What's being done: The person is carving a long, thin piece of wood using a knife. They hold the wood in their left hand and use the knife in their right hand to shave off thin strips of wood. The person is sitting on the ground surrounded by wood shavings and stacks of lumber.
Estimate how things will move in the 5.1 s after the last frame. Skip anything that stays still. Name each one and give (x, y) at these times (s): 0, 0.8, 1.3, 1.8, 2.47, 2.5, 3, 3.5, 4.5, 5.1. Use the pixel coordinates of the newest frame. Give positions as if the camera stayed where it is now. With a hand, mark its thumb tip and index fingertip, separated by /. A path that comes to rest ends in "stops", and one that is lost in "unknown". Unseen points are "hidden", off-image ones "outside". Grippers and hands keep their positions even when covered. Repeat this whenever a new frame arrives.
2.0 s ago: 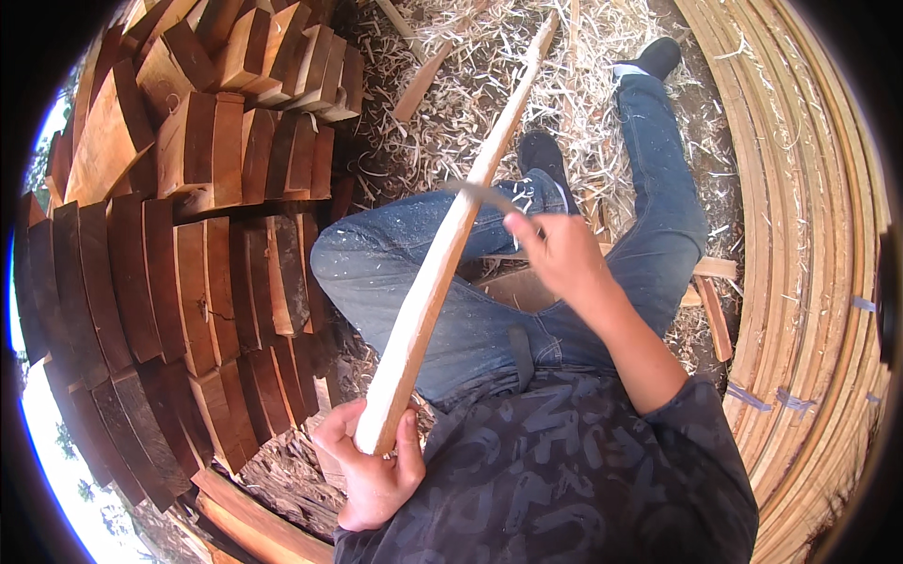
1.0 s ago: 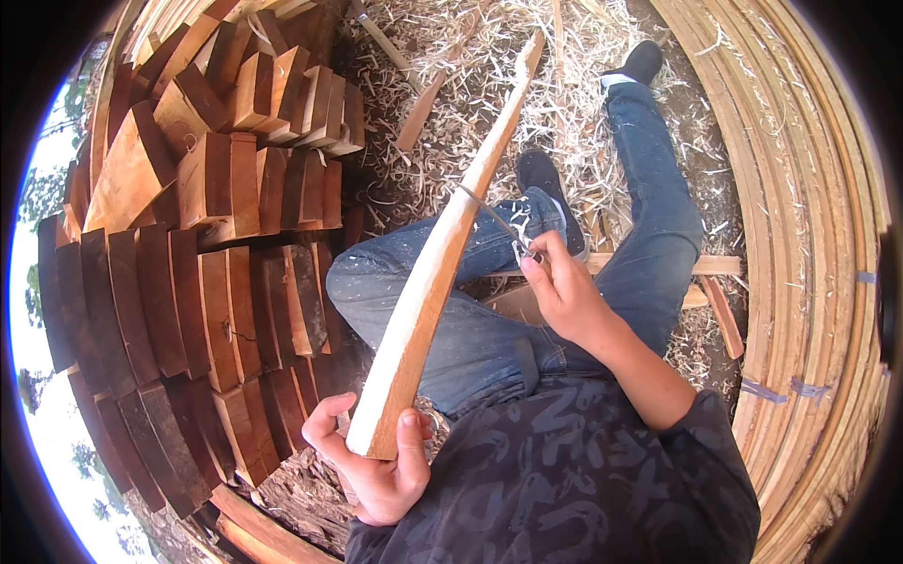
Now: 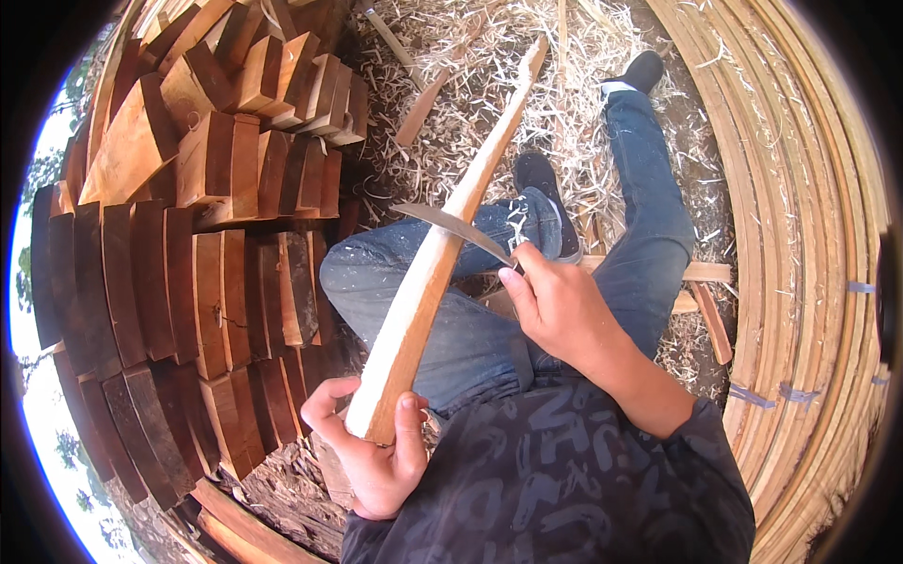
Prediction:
long tapered wooden stick: (443, 240) (437, 241) (438, 236) (433, 236) (430, 238) (438, 237) (445, 225) (412, 201) (241, 305) (270, 209)
carving knife: (487, 245) (511, 206) (522, 187) (506, 192) (524, 173) (528, 172) (559, 219) (583, 213) (594, 284) (589, 186)
left hand: (402, 395)/(350, 380) (399, 397)/(345, 385) (398, 395)/(345, 379) (385, 389)/(338, 376) (389, 392)/(339, 377) (389, 393)/(338, 378) (395, 396)/(344, 380) (331, 357)/(285, 349) (219, 328)/(212, 276) (209, 328)/(165, 262)
right hand: (507, 267)/(527, 268) (531, 230)/(547, 235) (532, 211)/(548, 218) (518, 218)/(538, 224) (529, 197)/(547, 202) (536, 187)/(554, 192) (566, 223)/(580, 227) (570, 219)/(578, 228) (577, 309)/(585, 310) (580, 206)/(569, 224)

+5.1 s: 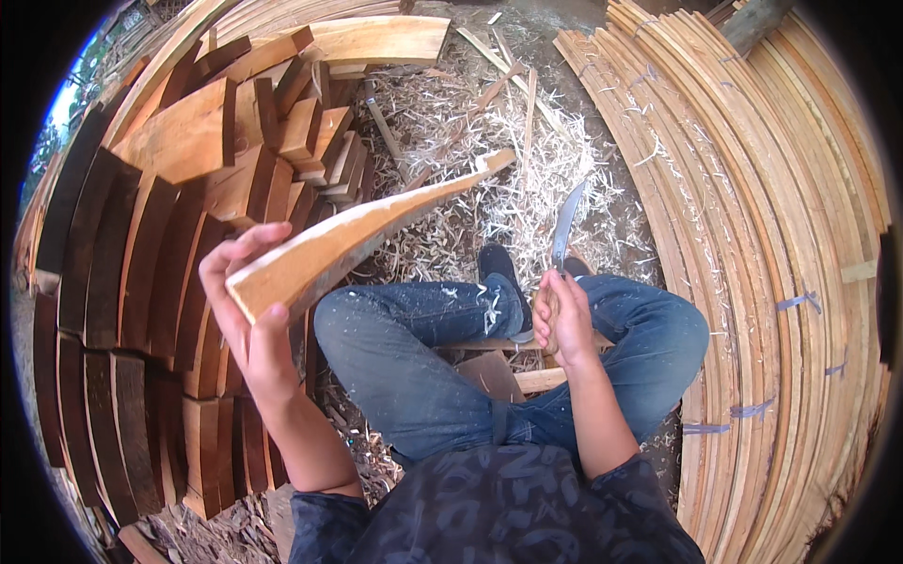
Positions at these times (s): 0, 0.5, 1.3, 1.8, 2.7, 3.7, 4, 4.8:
long tapered wooden stick: (372, 223) (409, 202) (410, 228) (425, 221) (441, 215) (435, 220) (438, 216) (442, 210)
carving knife: (559, 257) (490, 216) (448, 240) (456, 235) (472, 226) (455, 234) (453, 237) (474, 224)
left hand: (282, 306)/(243, 238) (290, 320)/(250, 268) (299, 336)/(271, 333) (327, 311)/(294, 315) (336, 305)/(304, 308) (339, 309)/(309, 311) (341, 307)/(313, 308) (336, 301)/(305, 307)
right hand: (553, 271)/(544, 286) (503, 235)/(497, 249) (461, 246)/(470, 268) (466, 243)/(474, 265) (481, 237)/(487, 259) (472, 242)/(474, 266) (468, 246)/(472, 268) (480, 233)/(481, 256)

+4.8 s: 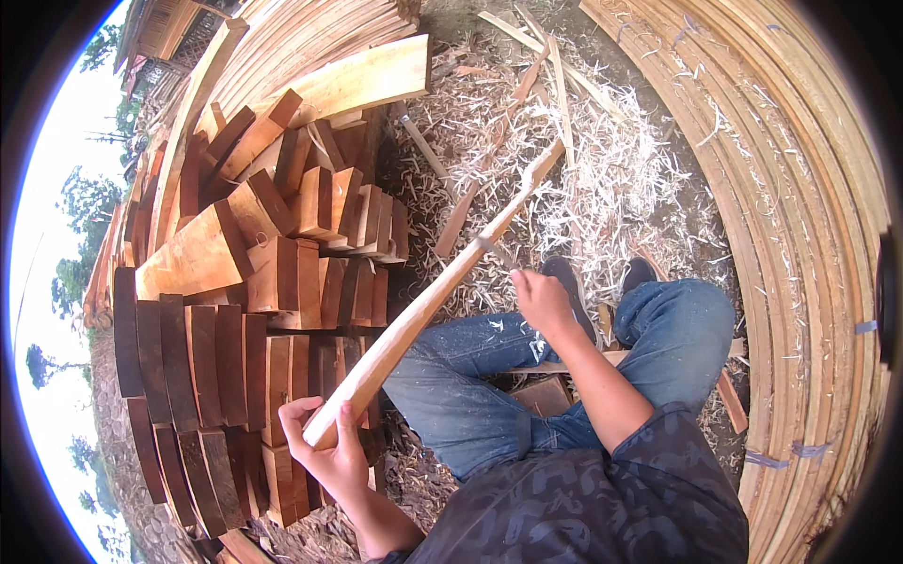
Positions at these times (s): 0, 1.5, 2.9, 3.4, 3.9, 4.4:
long tapered wooden stick: (436, 290) (447, 291) (445, 304) (450, 302) (444, 300) (439, 301)
carving knife: (508, 259) (516, 248) (513, 243) (523, 240) (495, 261) (483, 261)
left hand: (341, 401)/(320, 407) (352, 406)/(331, 414) (356, 421)/(333, 424) (362, 421)/(340, 419) (353, 418)/(323, 415) (347, 419)/(321, 416)
right hand: (512, 272)/(520, 291) (523, 260)/(528, 277) (519, 263)/(528, 278) (530, 252)/(538, 264) (502, 264)/(513, 278) (501, 264)/(514, 274)

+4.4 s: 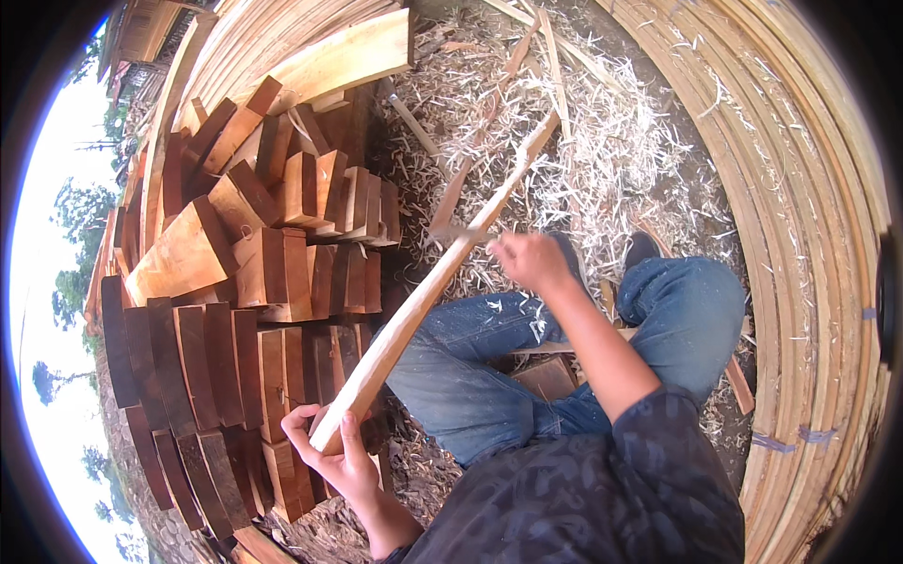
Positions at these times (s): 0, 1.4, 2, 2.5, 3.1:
long tapered wooden stick: (436, 281) (438, 271) (455, 276) (407, 295) (437, 275)
carving knife: (483, 237) (509, 221) (543, 201) (550, 216) (522, 199)
left hand: (342, 411)/(315, 409) (339, 406)/(315, 407) (360, 420)/(328, 423) (364, 397)/(331, 398) (351, 407)/(323, 406)
right hand: (501, 239)/(515, 249) (515, 230)/(525, 250) (548, 207)/(563, 224) (547, 224)/(550, 229) (531, 200)/(544, 215)

